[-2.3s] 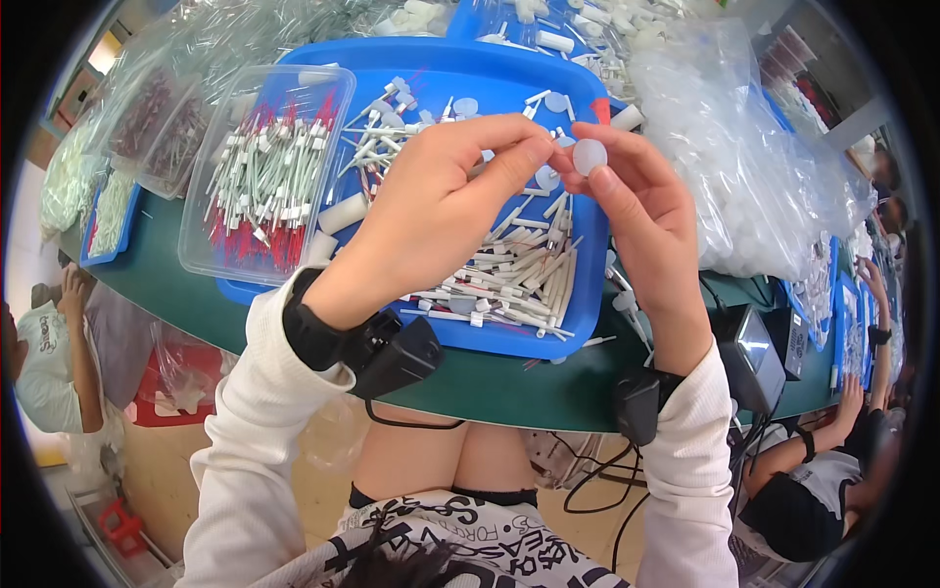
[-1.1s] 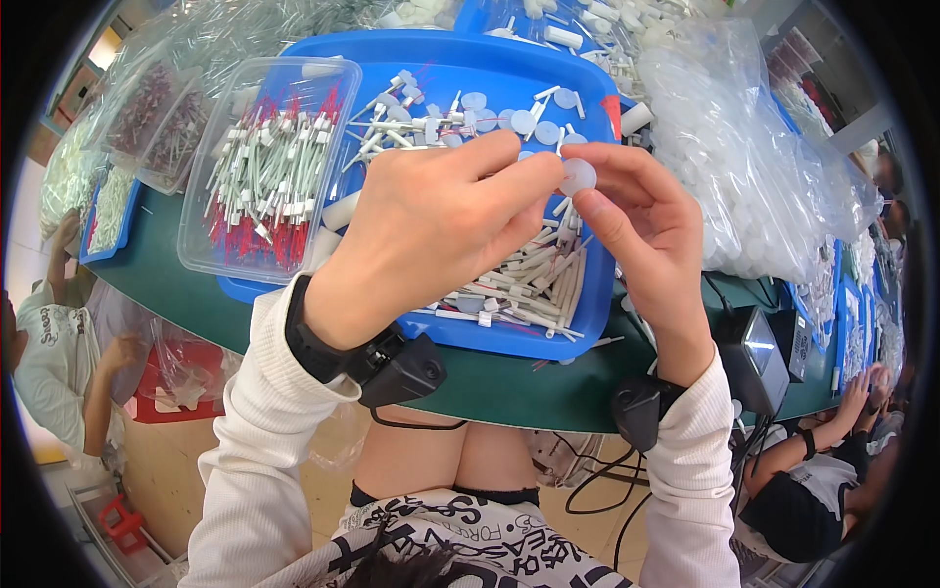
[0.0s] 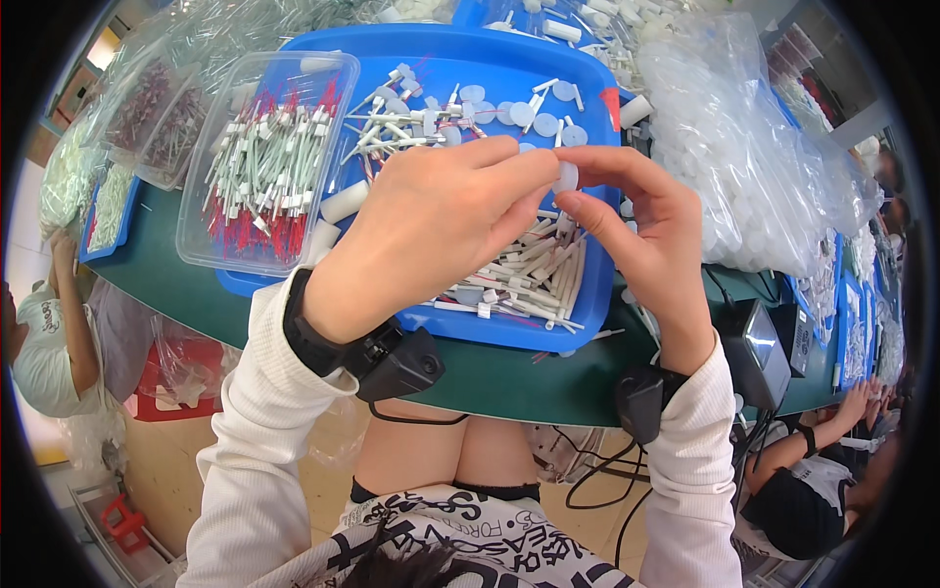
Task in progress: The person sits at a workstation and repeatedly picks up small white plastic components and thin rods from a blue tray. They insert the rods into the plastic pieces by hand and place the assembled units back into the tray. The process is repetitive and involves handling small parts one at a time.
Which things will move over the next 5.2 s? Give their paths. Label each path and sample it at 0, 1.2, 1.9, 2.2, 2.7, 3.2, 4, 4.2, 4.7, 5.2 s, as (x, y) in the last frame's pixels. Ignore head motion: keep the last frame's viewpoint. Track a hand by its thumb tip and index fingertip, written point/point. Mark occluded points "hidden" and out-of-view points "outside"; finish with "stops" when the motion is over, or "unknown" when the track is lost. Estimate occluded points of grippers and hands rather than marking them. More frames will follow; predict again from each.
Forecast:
translucent white plastic disc: (566, 178) (564, 183) (569, 180) (574, 178) (593, 185) (586, 186) (634, 191) (642, 209) (618, 187) (601, 177)
thin white rod with red wire: hidden hidden hidden (556, 175) hidden hidden (569, 131) (589, 157) (537, 176) (575, 175)
left hand: (524, 187)/(535, 177) (525, 186)/(533, 177) (529, 189)/(534, 179) (533, 183)/(539, 172) (507, 189)/(542, 171) (517, 191)/(544, 174) (489, 130)/(511, 117) (507, 156)/(528, 132) (539, 187)/(567, 170) (505, 178)/(532, 160)
right hand: (563, 204)/(562, 159) (566, 208)/(559, 163) (566, 203)/(559, 159) (574, 204)/(565, 154) (583, 211)/(579, 155) (577, 212)/(575, 161) (639, 219)/(609, 135) (649, 239)/(612, 146) (614, 229)/(603, 138) (595, 217)/(598, 144)

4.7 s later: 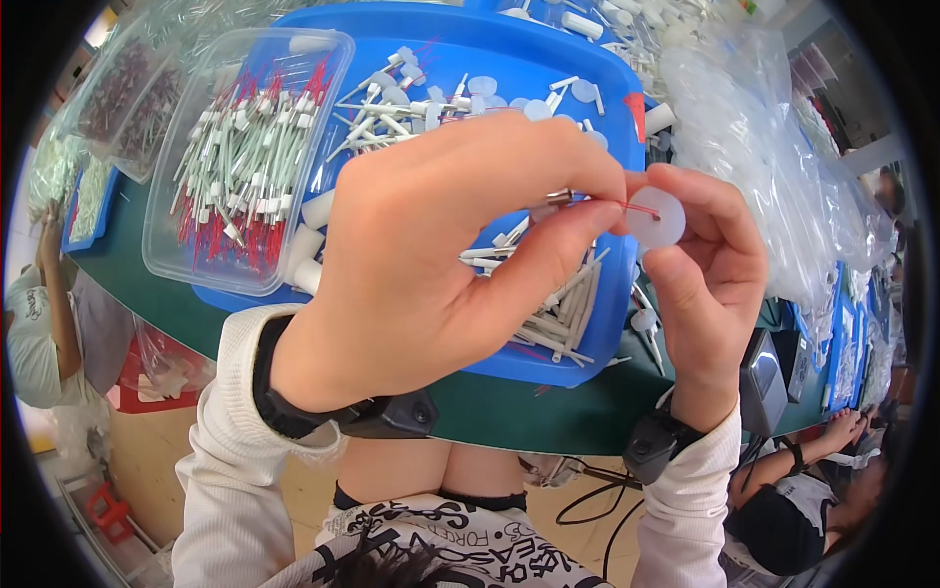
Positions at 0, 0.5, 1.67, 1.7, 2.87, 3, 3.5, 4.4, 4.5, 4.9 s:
translucent white plastic disc: (655, 218) (632, 200) (601, 200) (597, 200) (625, 183) (618, 184) (615, 156) (592, 149) stops
thin white rod with red wire: (566, 197) (605, 197) (575, 197) (575, 197) (580, 170) (572, 176) (559, 148) (539, 139) stops
left hand: (566, 210)/(603, 195) (522, 192)/(559, 175) (529, 192)/(558, 180) (528, 191)/(556, 181) (524, 176)/(543, 133) (521, 184)/(538, 161) (496, 141)/(499, 133) (483, 138)/(487, 122) (473, 137)/(482, 122) (469, 136)/(483, 128)
right hand: (647, 266)/(642, 156) (620, 244)/(632, 161) (594, 235)/(605, 180) (592, 236)/(602, 180) (616, 205)/(616, 159) (612, 203)/(612, 159) (605, 178)/(608, 136) (576, 182)/(596, 126) (575, 187)/(597, 129) (579, 177)/(615, 140)

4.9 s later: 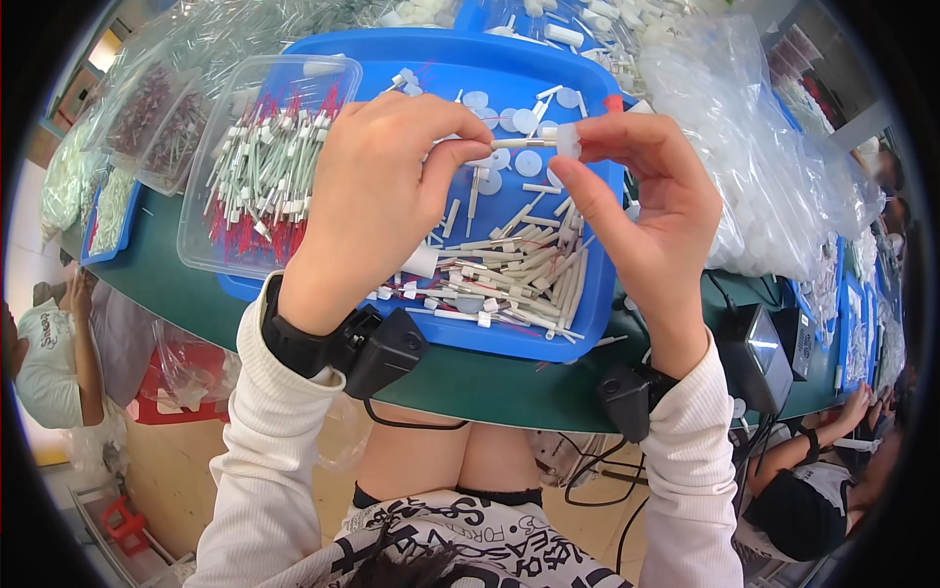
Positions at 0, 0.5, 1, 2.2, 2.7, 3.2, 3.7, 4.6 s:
translucent white plastic disc: (567, 143) (569, 124) (502, 98) stops
thin white rod with red wire: (523, 143) (519, 127) (467, 100) stops
translucent white plastic disc: hidden hidden hidden (568, 145) (592, 142) (562, 157) (548, 170) (554, 153)
thin white rod with red wire: hidden hidden hidden hidden (536, 169) (523, 148) (528, 153) (537, 162)
left hand: (463, 143)/(474, 135) (457, 108)/(467, 55) (415, 173)/(447, 145) (447, 213)/(453, 208) (501, 187)/(507, 166) (503, 160)/(482, 202) (511, 128)/(528, 175) (510, 167)/(515, 165)
right hand: (557, 170)/(586, 134) (562, 148)/(587, 112) (521, 89)/(542, 54) (567, 155)/(566, 133) (618, 137)/(578, 119) (578, 160)/(560, 130) (548, 186)/(535, 138) (558, 176)/(558, 133)

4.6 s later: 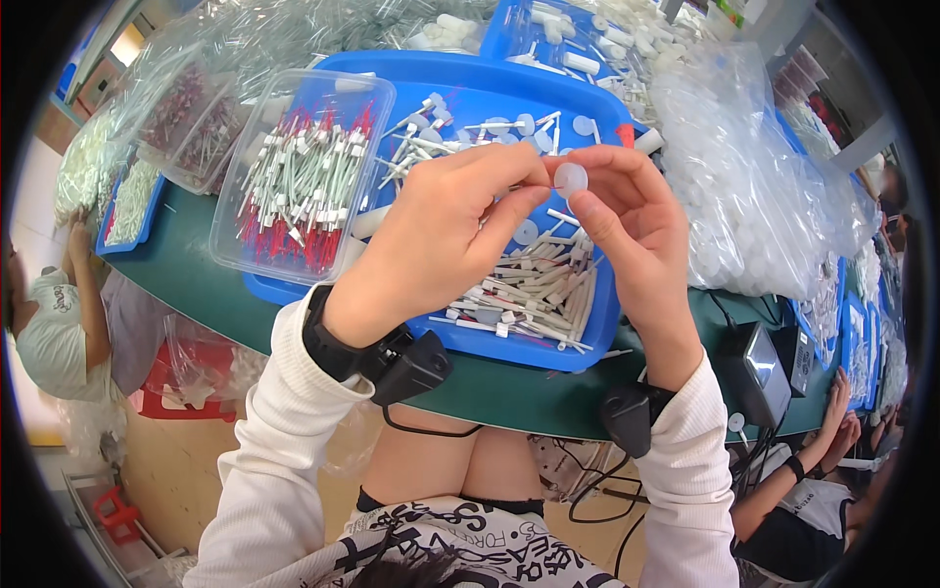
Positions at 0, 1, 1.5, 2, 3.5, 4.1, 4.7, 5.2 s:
translucent white plastic disc: (570, 179) (557, 190) (549, 195) (555, 197) hidden hidden hidden hidden
thin white rod with red wire: (554, 187) (518, 191) (537, 200) hidden hidden hidden hidden hidden
translucent white plastic disc: (524, 232) (524, 232) (524, 232) hidden (530, 230) (587, 176) (577, 182) (561, 192)
thin white rod with red wire: hidden hidden hidden hidden (515, 167) (519, 151) (537, 177) (535, 187)
left hand: (529, 191)/(534, 188) (521, 201)/(524, 193) (499, 207)/(526, 193) (507, 211)/(536, 198) (491, 175)/(506, 160) (521, 167)/(512, 209) (521, 194)/(518, 219) (514, 194)/(522, 185)
right hand: (572, 200)/(574, 160) (560, 212)/(559, 175) (555, 216)/(551, 185) (556, 213)/(552, 184) (534, 246)/(538, 217) (604, 190)/(585, 147) (575, 201)/(575, 152) (557, 217)/(561, 167)

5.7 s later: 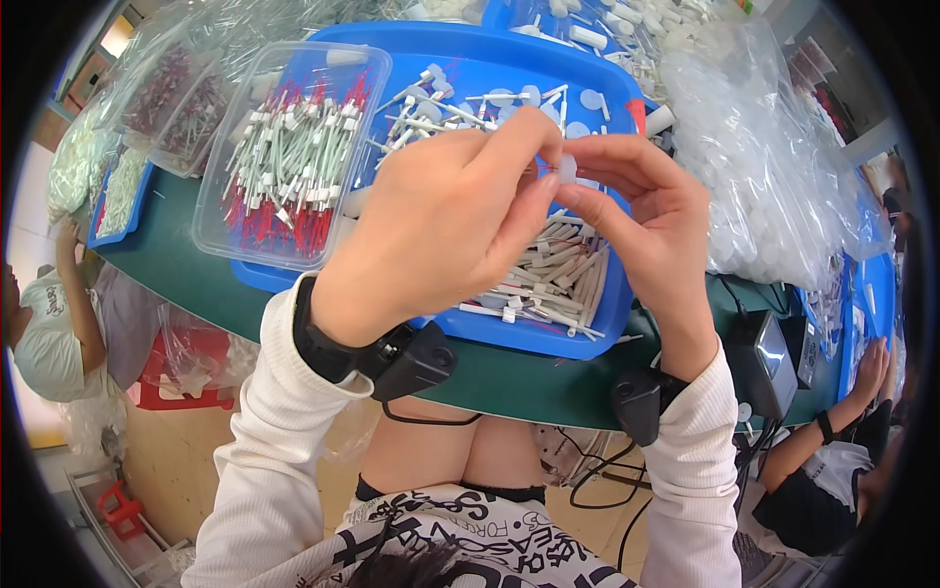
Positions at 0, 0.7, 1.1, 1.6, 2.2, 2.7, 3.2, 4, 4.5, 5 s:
translucent white plastic disc: (566, 171) (573, 172) (566, 175) (574, 153) hidden hidden hidden hidden hidden hidden
thin white rod with red wire: (540, 171) (539, 170) (546, 171) (557, 154) hidden hidden hidden hidden hidden hidden
translucent white plastic disc: (602, 146) (602, 146) (602, 146) (602, 146) (602, 146) (602, 146) (606, 148) (612, 152) (601, 147) (581, 153)
thin white rod with red wire: hidden hidden hidden hidden hidden (494, 97) (559, 123) (476, 181) (502, 157) (548, 149)
left hand: (536, 179)/(542, 168) (518, 167)/(527, 164) (513, 176)/(526, 174) (508, 155)/(535, 135) (417, 212)/(442, 196) (445, 87)/(443, 88) (520, 152)/(551, 130) (506, 117)/(549, 168) (504, 170)/(512, 183) (517, 159)/(535, 148)
right hand: (561, 194)/(567, 152) (577, 191)/(576, 151) (569, 193)/(570, 161) (573, 177)/(578, 140) (601, 157)/(600, 143) (613, 157)/(605, 136) (606, 187)/(587, 167) (612, 169)/(614, 137) (606, 170)/(595, 122) (586, 177)/(576, 129)

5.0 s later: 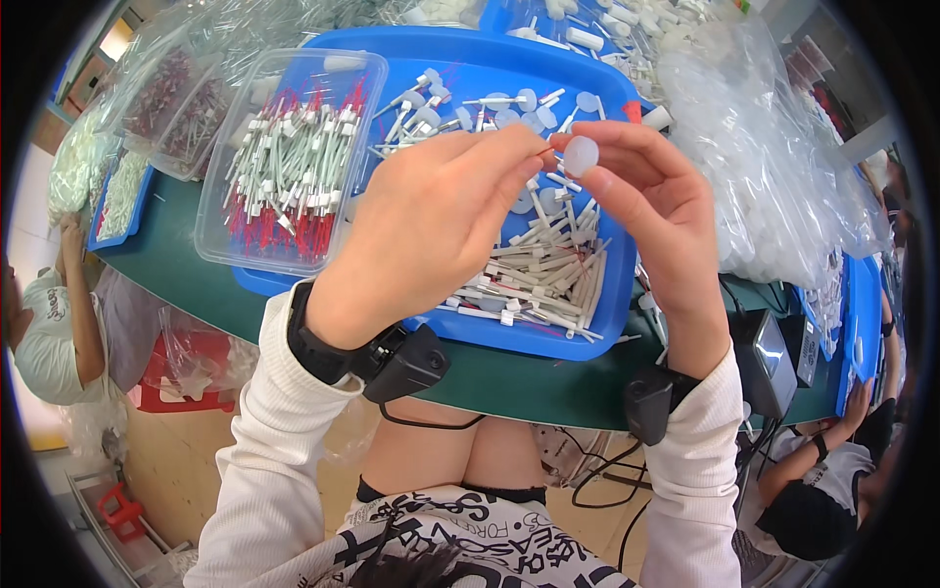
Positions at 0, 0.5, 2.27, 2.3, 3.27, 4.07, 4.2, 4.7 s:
translucent white plastic disc: (580, 156) (562, 169) (557, 187) (557, 187) hidden hidden hidden hidden
thin white rod with red wire: (548, 151) (546, 162) (546, 181) (546, 181) hidden hidden hidden hidden
translucent white plastic disc: (579, 135) (579, 135) (579, 135) (579, 135) (579, 135) (583, 152) (585, 155) (579, 162)
left hand: (518, 161)/(535, 151) (509, 181)/(519, 174) (521, 177)/(538, 172) (523, 178)/(539, 173) (432, 235)/(419, 228) (523, 173)/(547, 183) (530, 170)/(545, 177) (538, 174)/(545, 167)
right hand: (585, 180)/(576, 132) (565, 196)/(563, 151) (568, 202)/(554, 161) (569, 203)/(554, 162) (600, 148)/(595, 118) (596, 168)/(590, 141) (587, 171)/(582, 147) (585, 169)/(579, 138)

